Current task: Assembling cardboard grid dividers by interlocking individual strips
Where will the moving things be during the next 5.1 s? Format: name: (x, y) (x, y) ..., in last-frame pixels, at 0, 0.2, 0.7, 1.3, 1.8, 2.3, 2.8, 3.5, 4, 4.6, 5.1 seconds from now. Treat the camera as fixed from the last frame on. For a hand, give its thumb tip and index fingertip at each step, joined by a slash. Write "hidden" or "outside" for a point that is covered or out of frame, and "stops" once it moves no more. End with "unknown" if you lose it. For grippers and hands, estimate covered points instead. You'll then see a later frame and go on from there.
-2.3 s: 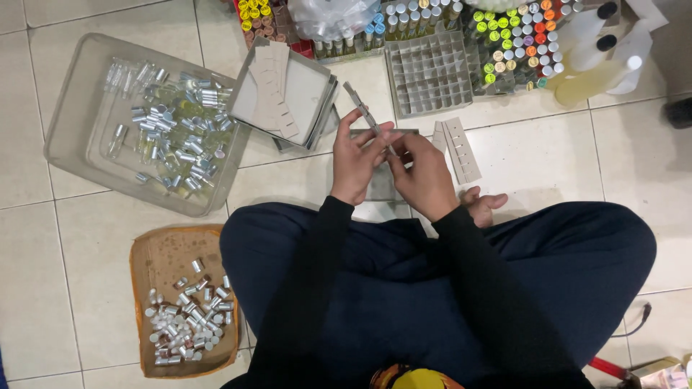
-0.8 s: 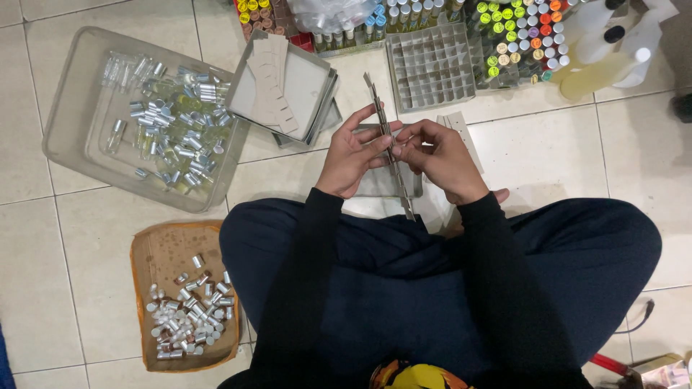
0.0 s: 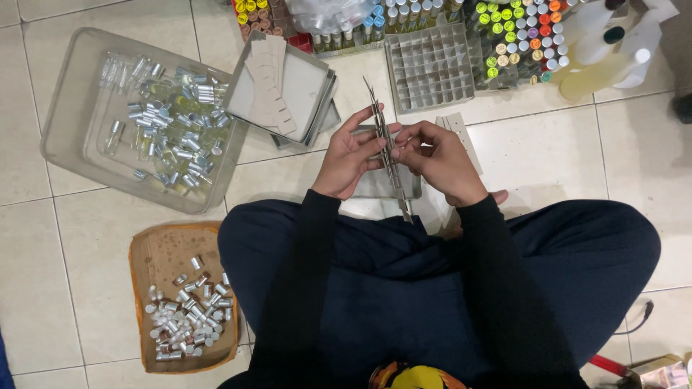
bunch of long slotted cardboard strips: (388, 149) (388, 149) (377, 132) (384, 145) (397, 170) (397, 144) (400, 142) (398, 138) stops
left hand: (387, 141)/(382, 106) (387, 143)/(382, 105) (384, 135)/(365, 106) (350, 155)/(402, 128) (407, 180)/(416, 160) (404, 166)/(409, 143) (402, 162)/(405, 141) (399, 153)/(399, 136) (398, 154)/(398, 135) stops
right hand: (396, 156)/(397, 141) (393, 154)/(397, 140) (384, 161)/(386, 138) (428, 135)/(418, 135) (414, 150)/(409, 159) (402, 130)/(418, 98) (398, 129)/(405, 112) (403, 127)/(410, 111) stops

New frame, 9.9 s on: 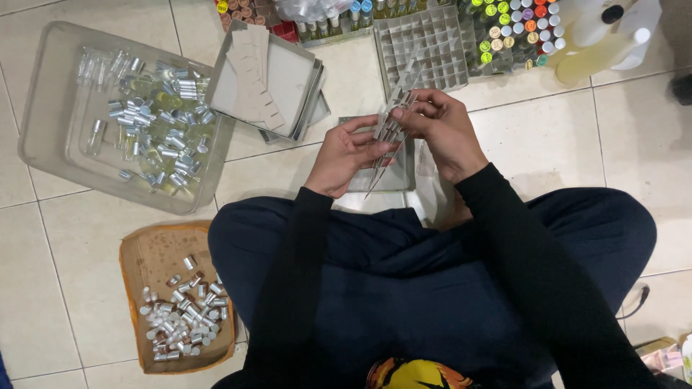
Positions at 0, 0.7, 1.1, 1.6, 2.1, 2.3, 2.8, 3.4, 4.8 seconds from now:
bunch of long slotted cardboard strips: (389, 125) (389, 125) (388, 125) (386, 125) (385, 123) (384, 121) (375, 114) stops
short slotted cardboard strips: hidden hidden hidden hidden hidden hidden (453, 129) (453, 122) (437, 89)
left hand: (390, 147)/(387, 119) (389, 144)/(384, 117) (388, 142)/(384, 116) (386, 139)/(380, 114) (386, 140)/(380, 114) (385, 140)/(381, 114) (378, 133)/(373, 109) stops
right hand: (394, 112)/(406, 96) (395, 110)/(406, 98) (395, 108)/(405, 97) (398, 108)/(408, 98) (404, 98)/(408, 96) (416, 90)/(413, 94) (454, 149)/(470, 132) (462, 143)/(467, 136) (432, 99)/(437, 87)

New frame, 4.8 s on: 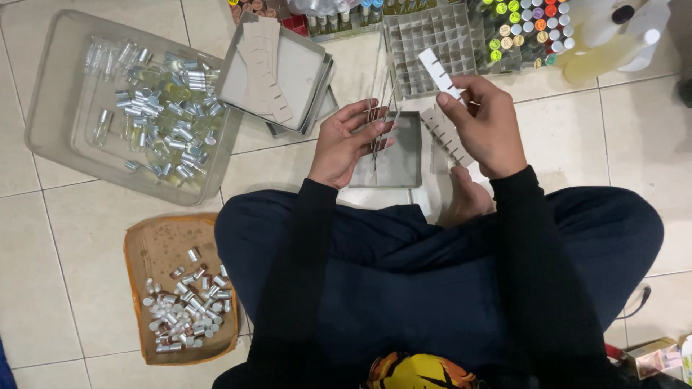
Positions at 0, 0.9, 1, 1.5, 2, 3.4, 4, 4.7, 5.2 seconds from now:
bunch of long slotted cardboard strips: (381, 106) (372, 100) (371, 99) (371, 96) (371, 92) (371, 92) (371, 90) stops
short slotted cardboard strips: (447, 84) (388, 133) (389, 133) (385, 125) (382, 132) (396, 122) (409, 118) (413, 121) (401, 115)
left hand: (383, 125)/(378, 103) (377, 120)/(369, 96) (378, 119)/(368, 96) (375, 116)/(365, 94) (375, 119)/(365, 96) (380, 116)/(365, 92) (380, 117)/(365, 88) (375, 117)/(359, 84) (377, 114)/(359, 86)
right hand: (442, 95)/(446, 83) (382, 134)/(383, 134) (384, 132)/(385, 133) (384, 131)/(377, 126) (378, 136)/(381, 127) (395, 130)/(400, 124) (405, 125)/(415, 126) (417, 125)/(422, 130) (401, 122)/(405, 121)

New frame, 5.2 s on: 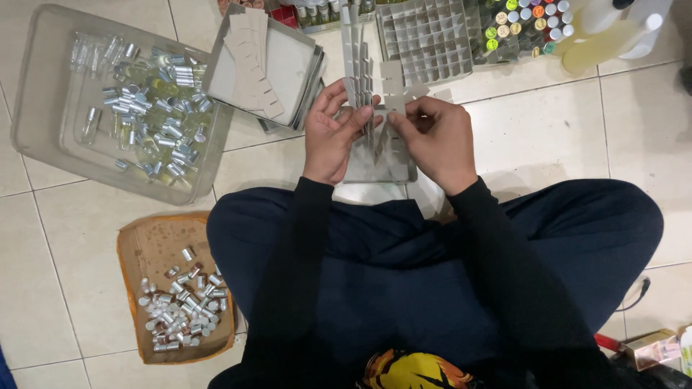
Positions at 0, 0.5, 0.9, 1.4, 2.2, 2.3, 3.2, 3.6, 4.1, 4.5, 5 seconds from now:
bunch of long slotted cardboard strips: (360, 82) (370, 84) (371, 85) (371, 88) (374, 90) (373, 90) (374, 96) (372, 95) (371, 93) (373, 94) (371, 99)
short slotted cardboard strips: (396, 110) (388, 115) (392, 111) (395, 109) (397, 97) (398, 97) (378, 121) (377, 120) (364, 130) (369, 127) (378, 117)
left hand: (371, 109)/(353, 80) (380, 116)/(363, 88) (380, 115)/(364, 87) (380, 115)/(365, 89) (379, 116)/(362, 97) stops
right hand: (396, 117)/(400, 116) (387, 117)/(391, 119) (391, 114)/(393, 116) (396, 113)/(399, 114) (405, 103)/(405, 103) (405, 103)/(402, 102) (383, 125)/(382, 113) (385, 129)/(386, 116) (373, 137)/(364, 127) (379, 137)/(373, 125) (383, 126)/(384, 112)

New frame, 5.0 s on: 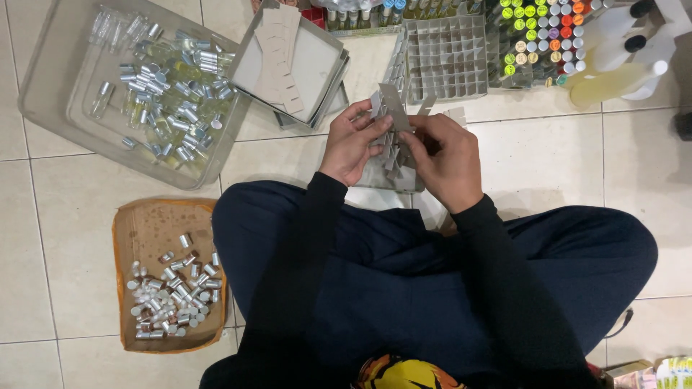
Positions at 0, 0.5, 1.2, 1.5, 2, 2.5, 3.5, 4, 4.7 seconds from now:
right hand: (404, 133)/(408, 120) (397, 138)/(402, 129) (405, 133)/(411, 130) (404, 132)/(407, 130) (405, 128)/(411, 126) (404, 127)/(410, 126) (406, 128)/(415, 131) (408, 130)/(415, 134) (404, 130)/(410, 134)

